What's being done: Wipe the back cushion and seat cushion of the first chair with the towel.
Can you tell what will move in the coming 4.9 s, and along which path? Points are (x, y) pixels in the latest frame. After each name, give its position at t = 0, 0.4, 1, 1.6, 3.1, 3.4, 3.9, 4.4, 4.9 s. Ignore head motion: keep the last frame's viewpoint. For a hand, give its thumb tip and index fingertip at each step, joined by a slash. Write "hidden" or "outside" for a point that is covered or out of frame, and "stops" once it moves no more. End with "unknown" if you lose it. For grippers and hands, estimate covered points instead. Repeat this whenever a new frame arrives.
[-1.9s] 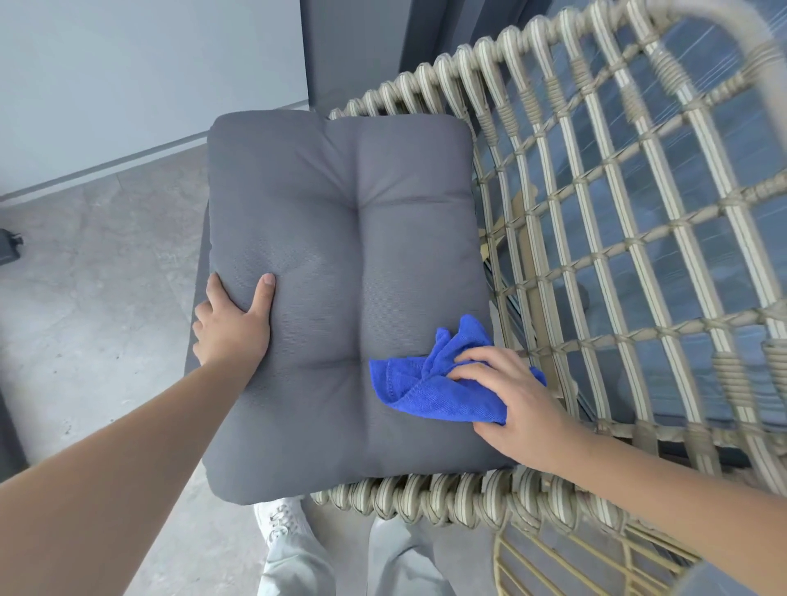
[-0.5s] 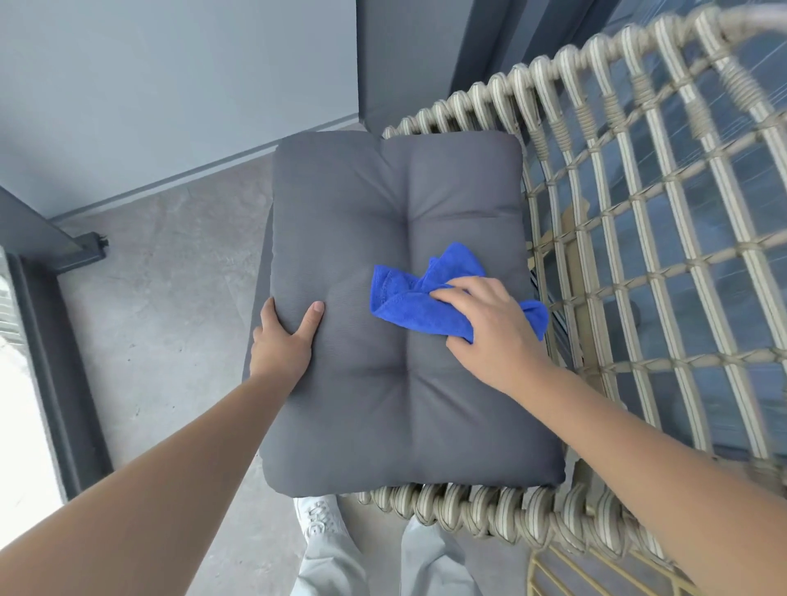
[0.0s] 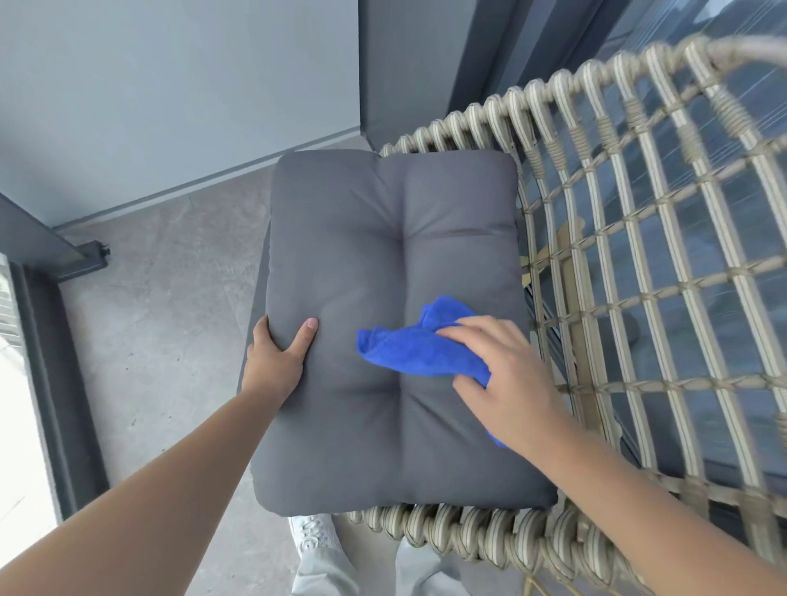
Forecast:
blue towel: (433, 347) (489, 285) (507, 284) (516, 284) outside outside hidden hidden hidden
gray tufted back cushion: (400, 320) (400, 320) (400, 317) (399, 317) (482, 410) hidden hidden hidden hidden
left hand: (315, 316)/(276, 315) (316, 315)/(281, 313) (317, 316)/(288, 325) (324, 311)/(286, 324) unknown
right hand: (468, 373)/(440, 337) (457, 324)/(494, 270) (488, 309)/(518, 279) (486, 301)/(510, 316) outside outside unknown

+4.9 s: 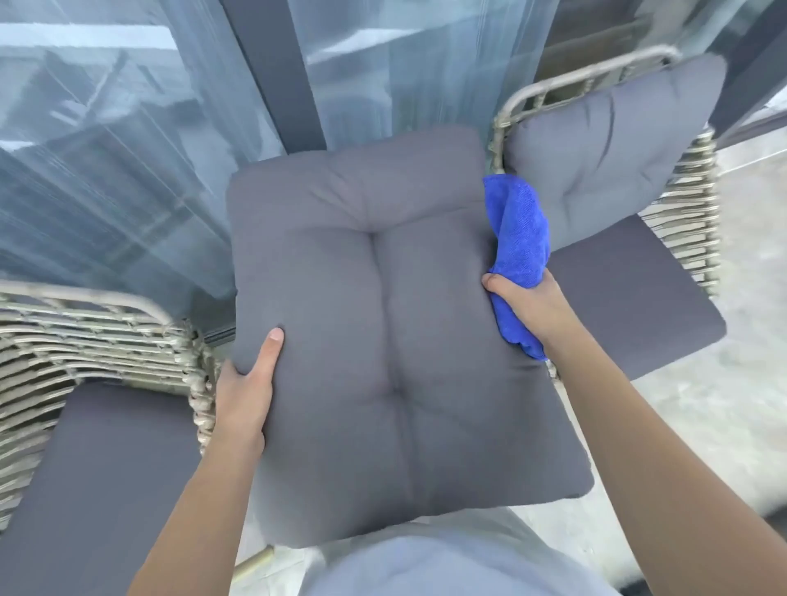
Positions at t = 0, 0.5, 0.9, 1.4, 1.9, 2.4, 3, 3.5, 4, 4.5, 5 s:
blue towel: (518, 253) (531, 272) (513, 308) (491, 315) (463, 297) (299, 314) outside outside outside outside (66, 442)
gray tufted back cushion: (391, 332) (412, 309) (419, 336) (404, 351) (411, 348) (390, 301) (390, 301) (390, 301) (390, 301) (390, 301) hidden
left hand: (280, 333)/(268, 342) (341, 300)/(322, 303) (361, 332)/(344, 336) (353, 332)/(336, 345) (342, 322)/(343, 334) (246, 329)/(274, 334) outside outside outside outside/(0, 488) (67, 508)/(43, 510)
right hand: (484, 271)/(501, 268) (501, 289)/(520, 284) (487, 321)/(506, 319) (474, 327)/(493, 319) (445, 313)/(458, 306) (283, 338)/(311, 323) outside outside outside (10, 490)/outside (87, 438)/(72, 420)

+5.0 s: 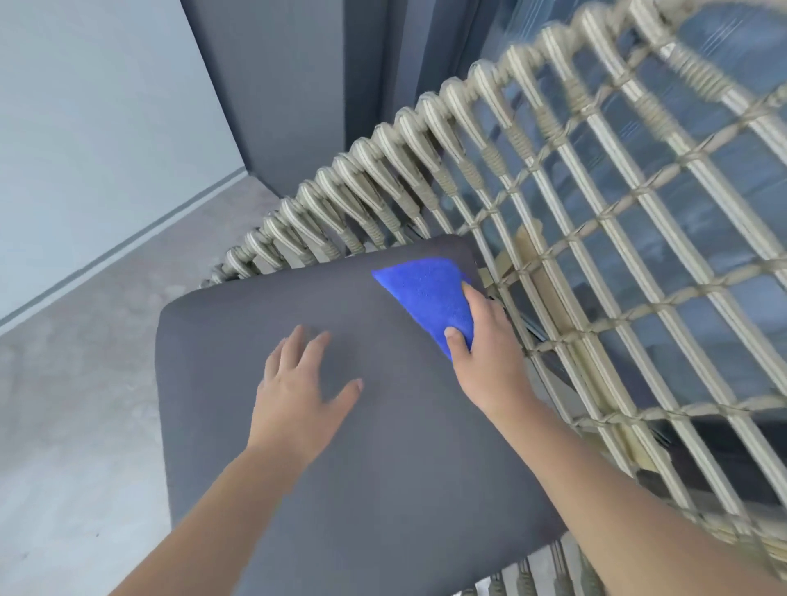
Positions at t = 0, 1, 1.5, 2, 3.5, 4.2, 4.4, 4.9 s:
blue towel: (430, 297) (437, 253) (465, 336) (500, 427) (407, 262) (433, 364) (440, 386) (461, 462)
left hand: (358, 378)/(330, 332) (396, 376)/(361, 305) (396, 379)/(364, 316) (413, 464)/(384, 385) (397, 468)/(381, 393) stops
right hand: (454, 327)/(465, 286) (467, 277)/(450, 241) (498, 367)/(478, 333) (534, 464)/(514, 425) (421, 289)/(409, 250) (457, 401)/(434, 355) (465, 426)/(441, 379) (509, 525)/(469, 464)

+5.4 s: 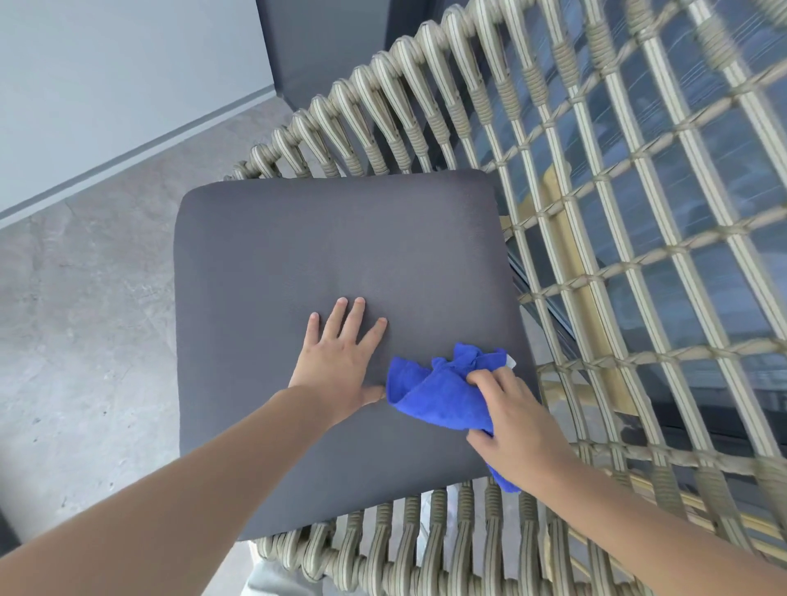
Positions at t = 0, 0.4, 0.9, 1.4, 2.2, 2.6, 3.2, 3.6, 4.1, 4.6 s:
blue towel: (448, 396) (518, 366) (452, 370) (362, 375) (408, 180) (388, 205) (389, 281) (401, 346) (398, 446) (349, 434)
left hand: (389, 381)/(382, 309) (336, 419)/(329, 343) (344, 408)/(337, 332) (342, 412)/(332, 334) (344, 395)/(329, 320) (342, 396)/(327, 321) (342, 399)/(327, 323) (343, 401)/(326, 325) (323, 473)/(329, 388) (311, 499)/(294, 402)
right hand: (476, 426)/(470, 389) (501, 391)/(538, 367) (430, 397)/(470, 370) (357, 407)/(377, 370) (406, 207)/(409, 179) (399, 238)/(387, 194) (404, 318)/(389, 273) (411, 394)/(395, 347) (405, 506)/(413, 451) (327, 458)/(362, 433)

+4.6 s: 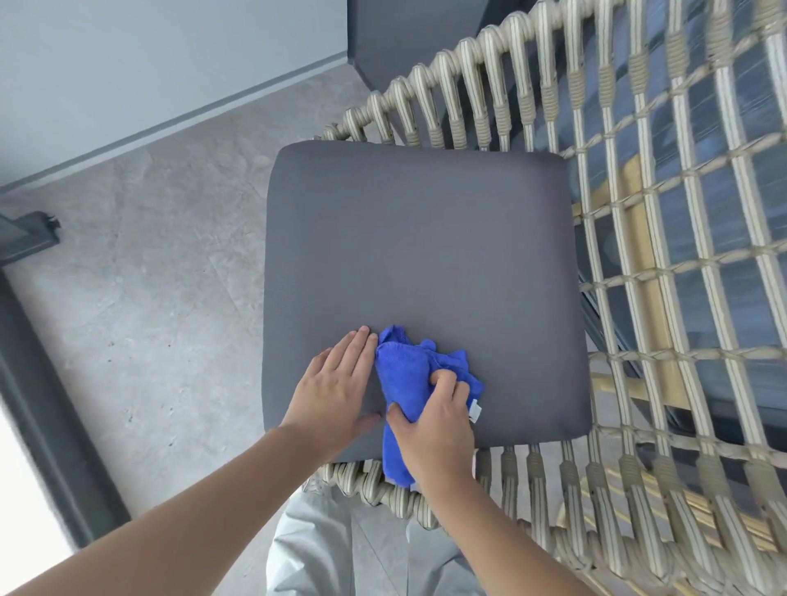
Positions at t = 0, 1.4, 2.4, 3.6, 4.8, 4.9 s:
blue towel: (413, 385) (402, 164) (400, 256) (397, 413) (309, 136) (304, 137)
left hand: (373, 437)/(363, 351) (346, 370)/(327, 302) (348, 371)/(328, 302) (348, 379)/(329, 306) (326, 357)/(305, 292) (325, 358)/(305, 293)
right hand: (392, 403)/(425, 386) (407, 202)/(402, 150) (403, 302)/(389, 247) (415, 464)/(394, 417) (310, 167)/(309, 122) (305, 169)/(303, 128)

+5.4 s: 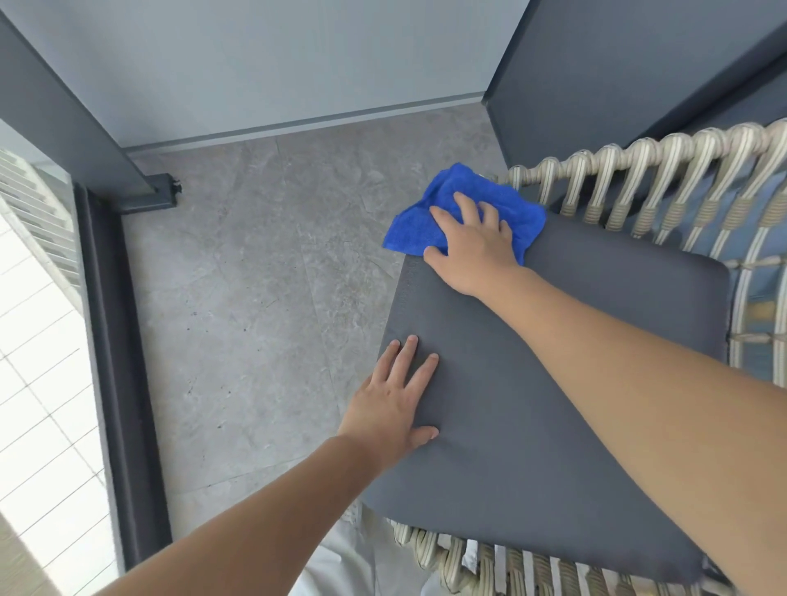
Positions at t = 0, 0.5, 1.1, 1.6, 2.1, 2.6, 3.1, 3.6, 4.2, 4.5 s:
blue towel: (457, 217) (444, 242) (463, 236) (452, 263) (432, 326) (416, 386) (408, 480) (416, 501) (577, 437) (577, 434)
left hand: (440, 423)/(436, 347) (415, 284)/(399, 243) (435, 260)/(444, 222) (426, 293)/(432, 253) (407, 359)/(411, 315) (393, 422)/(392, 376) (399, 537)/(388, 481) (407, 523)/(411, 496) (540, 481)/(547, 423) (556, 471)/(555, 414)
right hand: (430, 244)/(436, 207) (454, 256)/(467, 212) (458, 260)/(471, 219) (447, 293)/(458, 247) (429, 357)/(437, 308) (416, 420)/(418, 365) (428, 531)/(410, 466) (474, 533)/(453, 501) (603, 487)/(615, 444) (573, 482)/(594, 431)

